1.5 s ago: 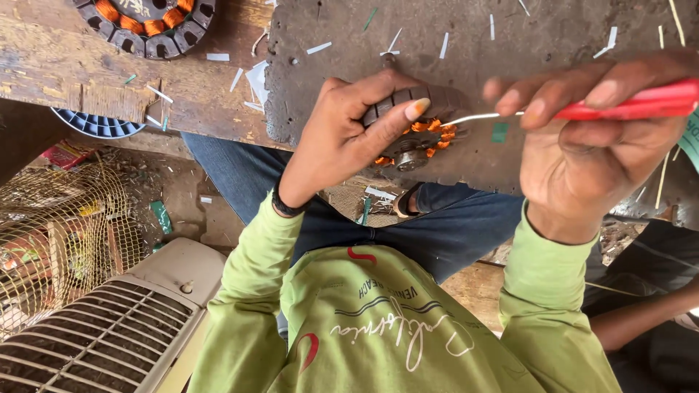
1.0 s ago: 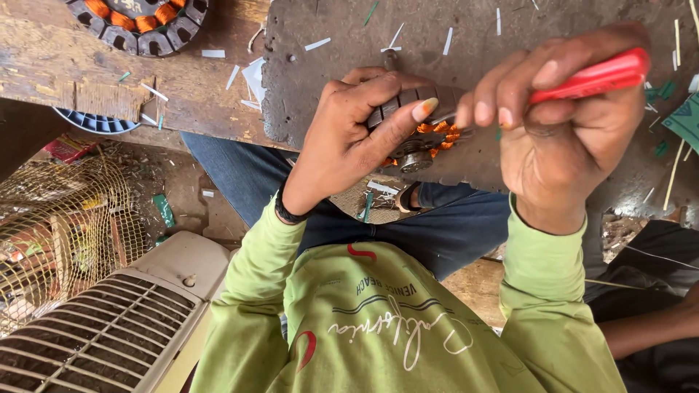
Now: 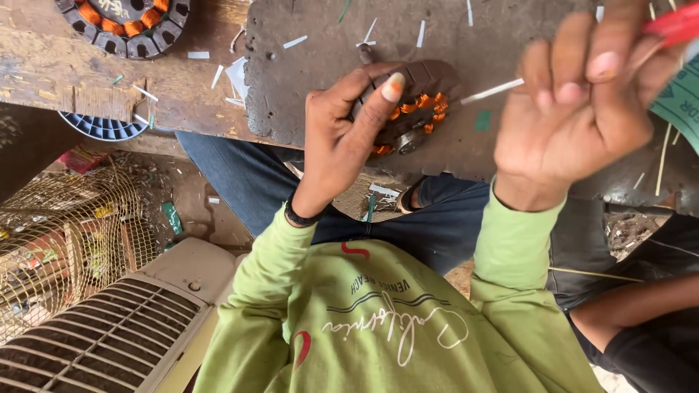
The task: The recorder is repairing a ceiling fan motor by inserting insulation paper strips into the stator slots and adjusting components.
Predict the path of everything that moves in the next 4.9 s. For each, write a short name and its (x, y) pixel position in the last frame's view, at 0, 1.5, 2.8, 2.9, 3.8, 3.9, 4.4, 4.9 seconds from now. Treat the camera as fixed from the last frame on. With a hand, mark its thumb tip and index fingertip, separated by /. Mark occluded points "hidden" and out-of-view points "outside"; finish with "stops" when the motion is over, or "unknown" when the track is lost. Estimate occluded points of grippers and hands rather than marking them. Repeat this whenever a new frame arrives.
fan stator with copper coils and shaft: (406, 110) (406, 105) (389, 103) (398, 102) stops
red-handled screwdriver: (647, 37) (591, 2) (491, 80) stops
small green insulation paper piece: (483, 120) (483, 120) (483, 120) (483, 120) (458, 182) (452, 187) (443, 185) (452, 194)
left hand: (395, 87)/(403, 69) (410, 88)/(405, 71) (364, 84)/(366, 63) (383, 84)/(382, 61) (431, 196)/(432, 171) (438, 197)/(439, 179) (434, 188)/(435, 186) (442, 196)/(446, 192)
right hand: (632, 73)/(602, 52) (581, 20)/(528, 53) (490, 130)/(503, 104) (474, 147)/(495, 111) (467, 180)/(469, 164) (458, 185)/(461, 171) (447, 188)/(442, 176) (450, 199)/(450, 188)

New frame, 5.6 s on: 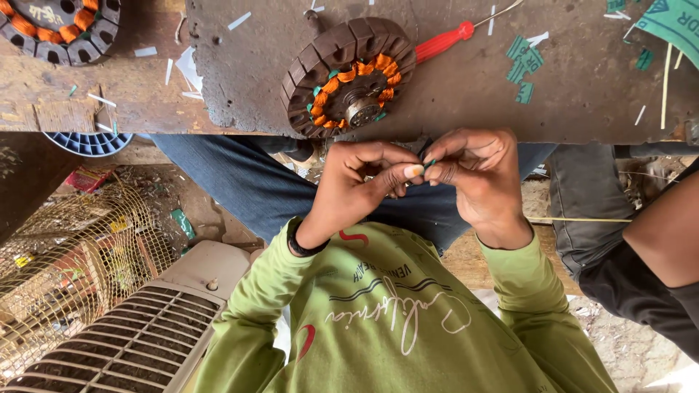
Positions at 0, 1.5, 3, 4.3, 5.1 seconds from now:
small green insulation paper piece: (428, 165) (423, 182) (421, 191) (409, 214) (393, 183)
left hand: (412, 167)/(418, 164) (413, 181)/(418, 182) (415, 190)/(416, 189) (408, 212)/(407, 210) (390, 176)/(396, 180)
right hand: (429, 168)/(435, 157) (424, 188)/(430, 176) (422, 196)/(433, 188) (404, 230)/(411, 197) (402, 193)/(400, 165)

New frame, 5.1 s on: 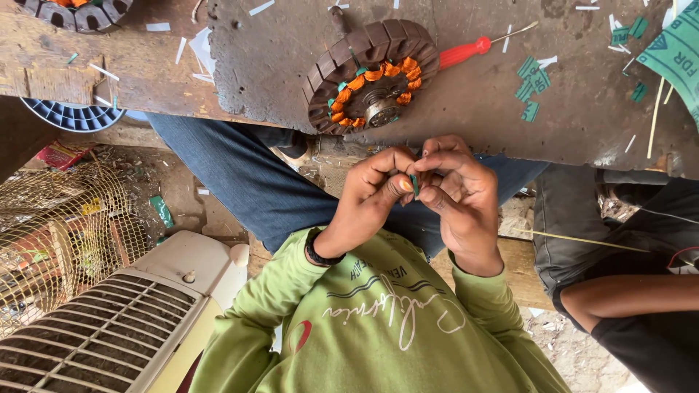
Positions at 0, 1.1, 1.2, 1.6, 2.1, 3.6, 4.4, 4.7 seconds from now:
fan stator with copper coils and shaft: (370, 77) (370, 77) (370, 77) (373, 74) (382, 74) (405, 76) (405, 69) (403, 68)
small green insulation paper piece: (415, 183) (450, 117) (454, 93) (401, 65) (393, 70) hidden (418, 57) (415, 57)
left hand: (412, 176)/(416, 181) (361, 150)/(342, 138) (326, 93)/(308, 59) (350, 43)/(374, 14) (354, 42)/(378, 13) (384, 43)/(399, 30) (382, 36)/(392, 32) (382, 32)/(394, 31)
right hand: (424, 193)/(423, 166) (462, 107)/(460, 96) (465, 85)/(460, 79) (416, 40)/(410, 41) (427, 50)/(404, 51) (447, 74)/(417, 59) (447, 30)/(433, 46) (444, 31)/(430, 44)

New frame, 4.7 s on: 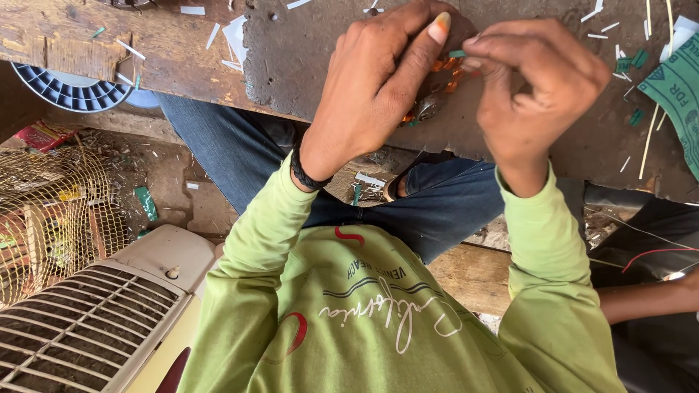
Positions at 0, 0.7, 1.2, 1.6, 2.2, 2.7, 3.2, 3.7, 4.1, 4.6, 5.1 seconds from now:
fan stator with copper coils and shaft: (428, 70) (426, 71) (423, 71) (428, 76) (429, 90) (428, 126) (435, 152) (441, 162) (440, 168) (445, 144) (452, 88)
small green insulation paper piece: (457, 53) (443, 62) (446, 64) (447, 83) (447, 117) (448, 145) hidden hidden hidden hidden hidden
left hand: (438, 24)/(442, 27) (435, 32)/(438, 32) (432, 31)/(429, 35) (437, 36)/(436, 42) (428, 83)/(433, 61) (437, 140)/(437, 74) (447, 189)/(459, 138) (446, 202)/(463, 155) (448, 210)/(467, 167) (463, 181)/(472, 140) (451, 73)/(442, 66)
right hand: (485, 32)/(473, 42) (490, 57)/(462, 60) (497, 73)/(469, 66) (480, 66)/(460, 71) (465, 91)/(449, 93) (426, 155)/(461, 99) (461, 161)/(463, 151) (487, 173)/(487, 166) (486, 181)/(488, 177) (480, 161)/(500, 146) (463, 84)/(466, 90)

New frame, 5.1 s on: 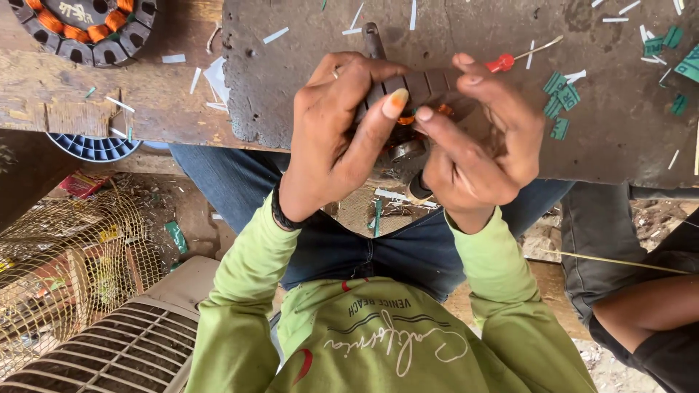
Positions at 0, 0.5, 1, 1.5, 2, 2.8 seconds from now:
fan stator with copper coils and shaft: (410, 109) (393, 99) (390, 93) (374, 76) (378, 69) (373, 46)
red-handled screwdriver: (500, 66) (499, 59) (497, 53) (589, 18) outside outside
left hand: (397, 99)/(392, 91) (380, 65)/(381, 61) (406, 49)/(389, 38) (394, 26)/(394, 22) (405, 25)/(410, 23) (397, 19)/outside
right hand: (423, 102)/(421, 110) (433, 96)/(431, 72) (513, 71)/(497, 48) (602, 33)/outside outside outside

